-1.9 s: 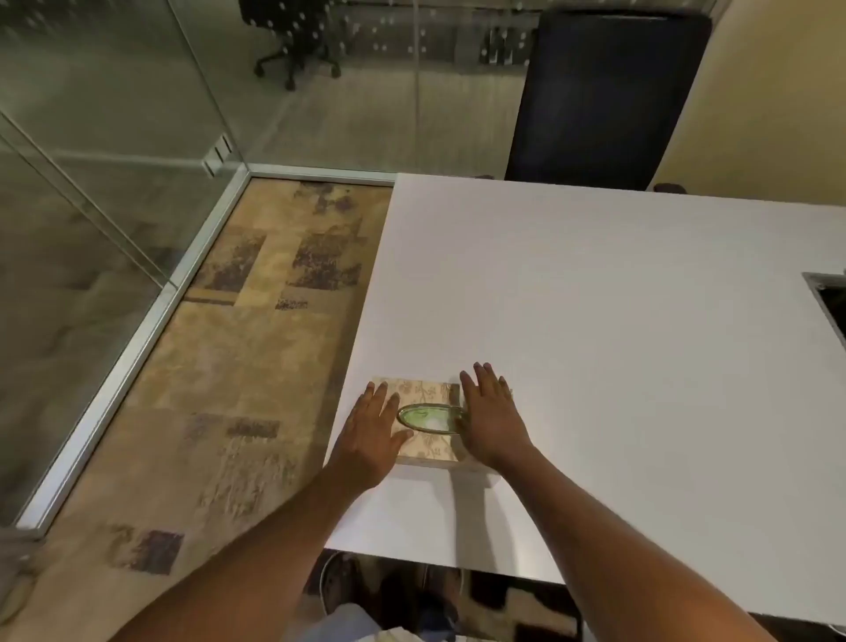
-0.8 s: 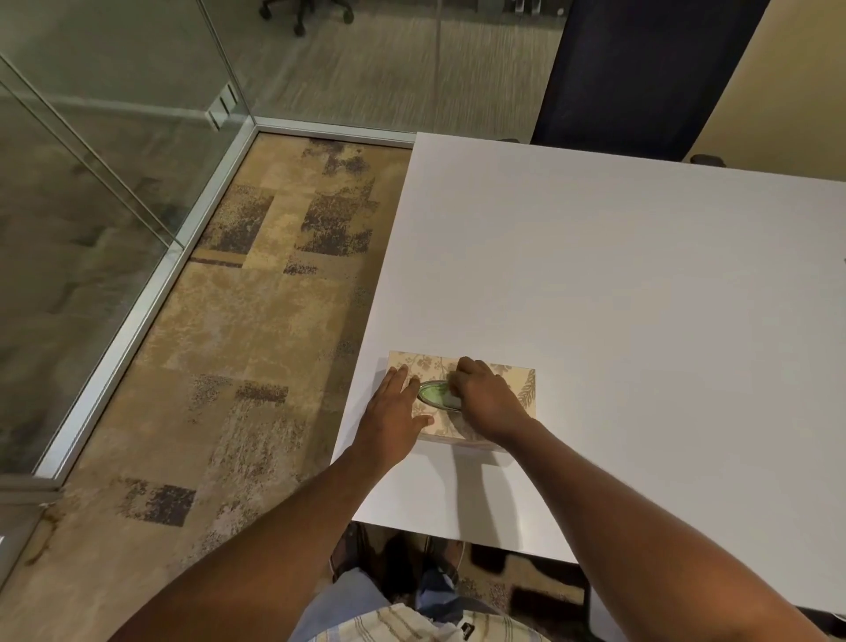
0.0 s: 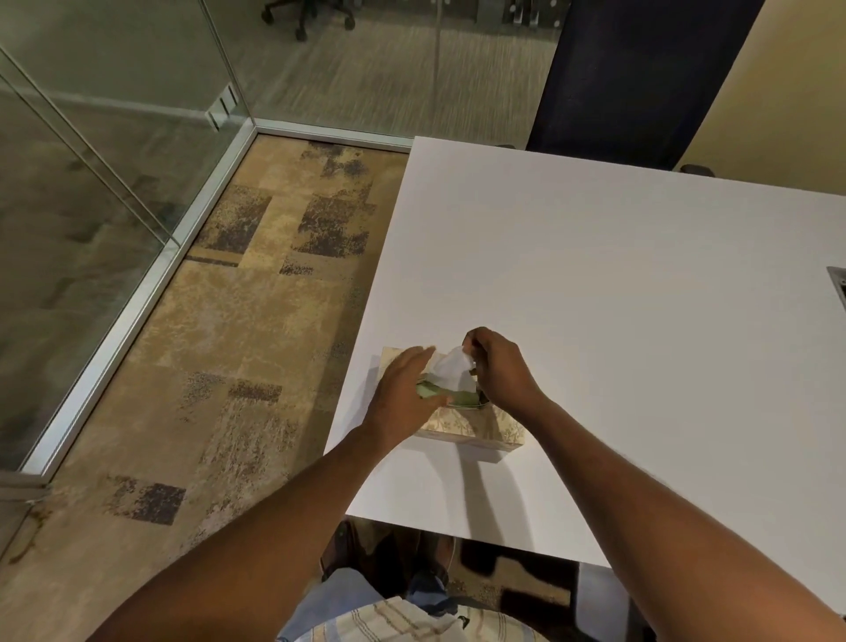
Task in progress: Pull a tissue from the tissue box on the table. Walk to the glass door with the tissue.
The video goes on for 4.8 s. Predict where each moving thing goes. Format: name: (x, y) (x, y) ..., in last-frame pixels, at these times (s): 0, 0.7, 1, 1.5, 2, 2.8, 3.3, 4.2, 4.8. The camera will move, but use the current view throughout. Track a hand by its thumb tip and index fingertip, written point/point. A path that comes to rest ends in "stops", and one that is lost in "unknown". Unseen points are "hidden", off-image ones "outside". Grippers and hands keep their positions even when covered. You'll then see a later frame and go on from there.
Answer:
white paper tissue: (452, 368) (343, 324) (197, 361) outside outside outside outside outside outside
left hand: (449, 398)/(431, 348) (334, 319)/(336, 323) (177, 360)/(179, 361) outside outside outside outside outside outside
right hand: (484, 356)/(470, 358) (350, 325)/(368, 308) (215, 339)/(222, 344) outside outside outside outside outside outside

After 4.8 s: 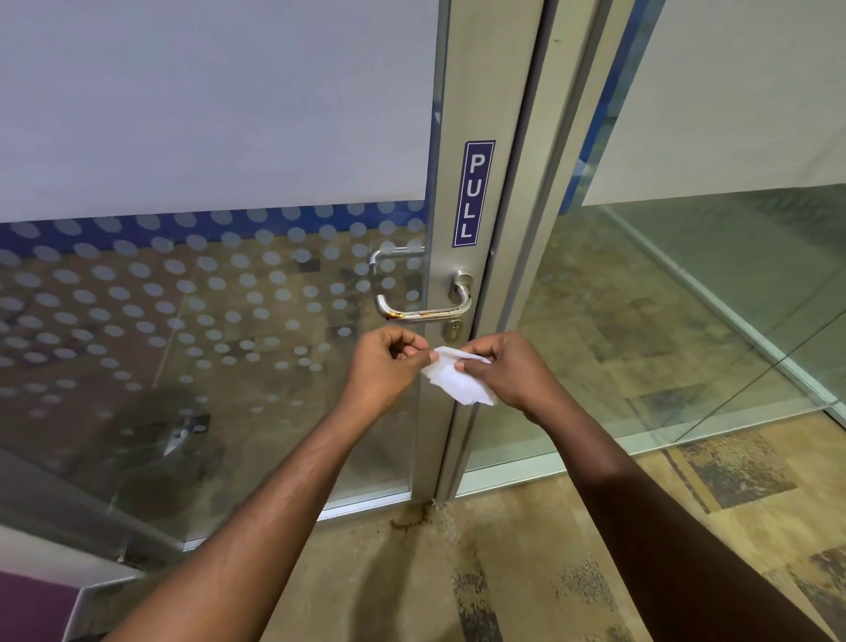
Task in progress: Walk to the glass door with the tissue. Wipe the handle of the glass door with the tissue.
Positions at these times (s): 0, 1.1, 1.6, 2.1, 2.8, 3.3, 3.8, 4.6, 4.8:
white paper tissue: (456, 376) (470, 279) (461, 282) (453, 295) (444, 304) (440, 309) (409, 314) (395, 328) (442, 314)
left hand: (429, 354)/(425, 351) (365, 256)/(342, 202) (349, 249)/(337, 201) (349, 249)/(338, 203) (351, 253)/(338, 206) (351, 253)/(338, 206) stops
right hand: (459, 366)/(452, 366) (499, 294)/(480, 271) (480, 303)/(465, 274) (462, 314)/(446, 294) (465, 327)/(447, 293) (455, 352)/(450, 302) (420, 365)/(416, 310) (405, 335)/(401, 302) (459, 313)/(448, 293)

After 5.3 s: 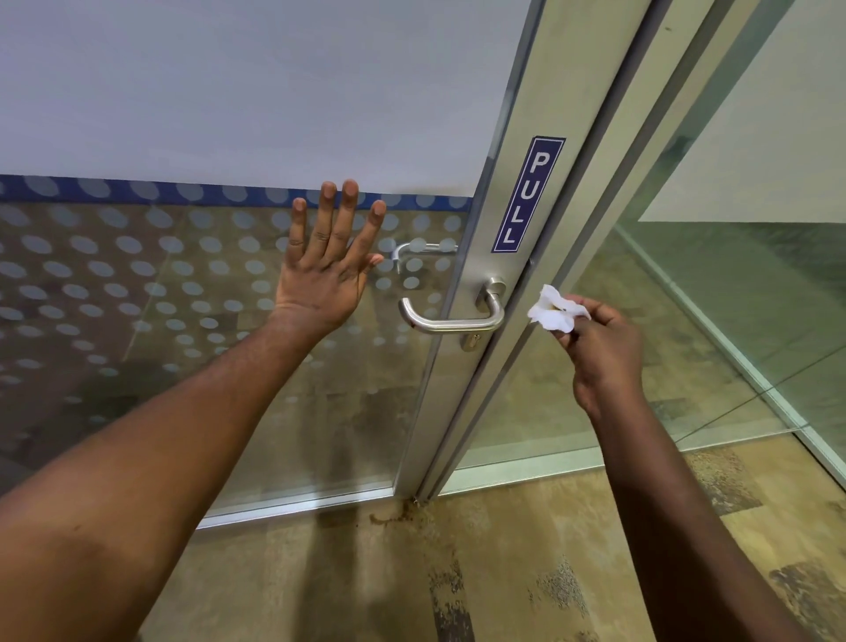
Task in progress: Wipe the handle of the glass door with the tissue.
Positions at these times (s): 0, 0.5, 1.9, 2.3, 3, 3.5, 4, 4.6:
white paper tissue: (556, 310) (512, 307) (425, 331) (406, 322) (365, 370) (434, 359) (459, 325) (442, 312)
left hand: (378, 247)/(376, 198) (377, 247)/(372, 192) (353, 247)/(368, 203) (354, 248)/(363, 204) (359, 250)/(366, 206) (358, 251)/(365, 205) (351, 251)/(361, 206) (356, 247)/(367, 202)
right hand: (558, 325)/(559, 302) (539, 310)/(512, 297) (428, 342)/(431, 321) (413, 353)/(413, 328) (371, 377)/(362, 364) (446, 355)/(440, 341) (453, 337)/(465, 307) (439, 317)/(441, 302)

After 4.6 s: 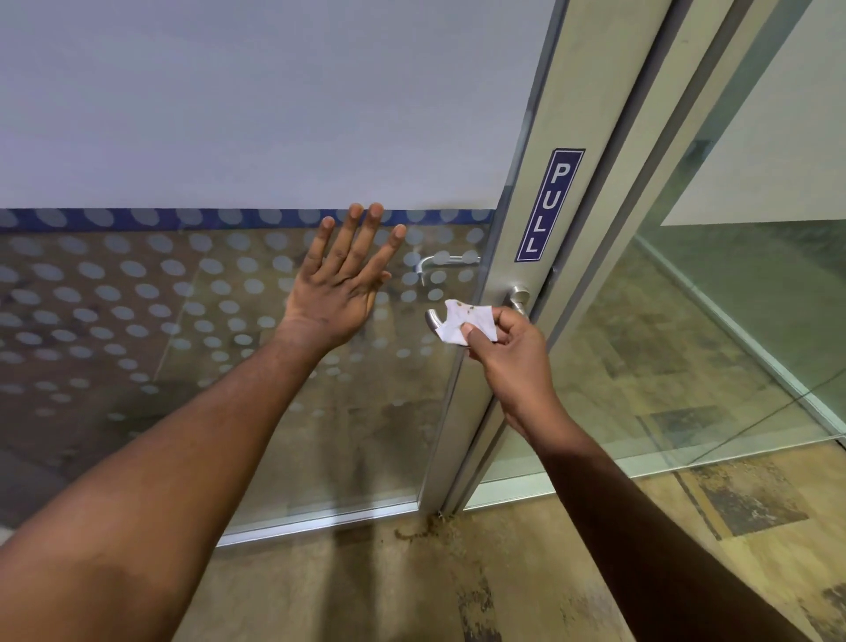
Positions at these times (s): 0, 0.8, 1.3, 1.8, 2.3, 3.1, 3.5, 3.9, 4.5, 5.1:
white paper tissue: (467, 323) (417, 327) (479, 335) (531, 313) (537, 301) (552, 279) (546, 286) (544, 298) (516, 296) (401, 381)
left hand: (381, 263)/(391, 221) (376, 265)/(388, 223) (391, 275)/(387, 220) (394, 279)/(386, 222) (421, 264)/(404, 231) (530, 287)/(535, 275) (521, 291)/(531, 276) (543, 255)/(534, 273) (511, 292)/(521, 271) (387, 378)/(393, 374)
right hand: (464, 327)/(465, 313) (422, 329)/(418, 333) (480, 335)/(478, 329) (527, 316)/(531, 313) (534, 309)/(548, 298) (552, 295)/(562, 277) (552, 304)/(560, 282) (575, 298)/(557, 292) (520, 308)/(524, 286) (405, 384)/(399, 385)

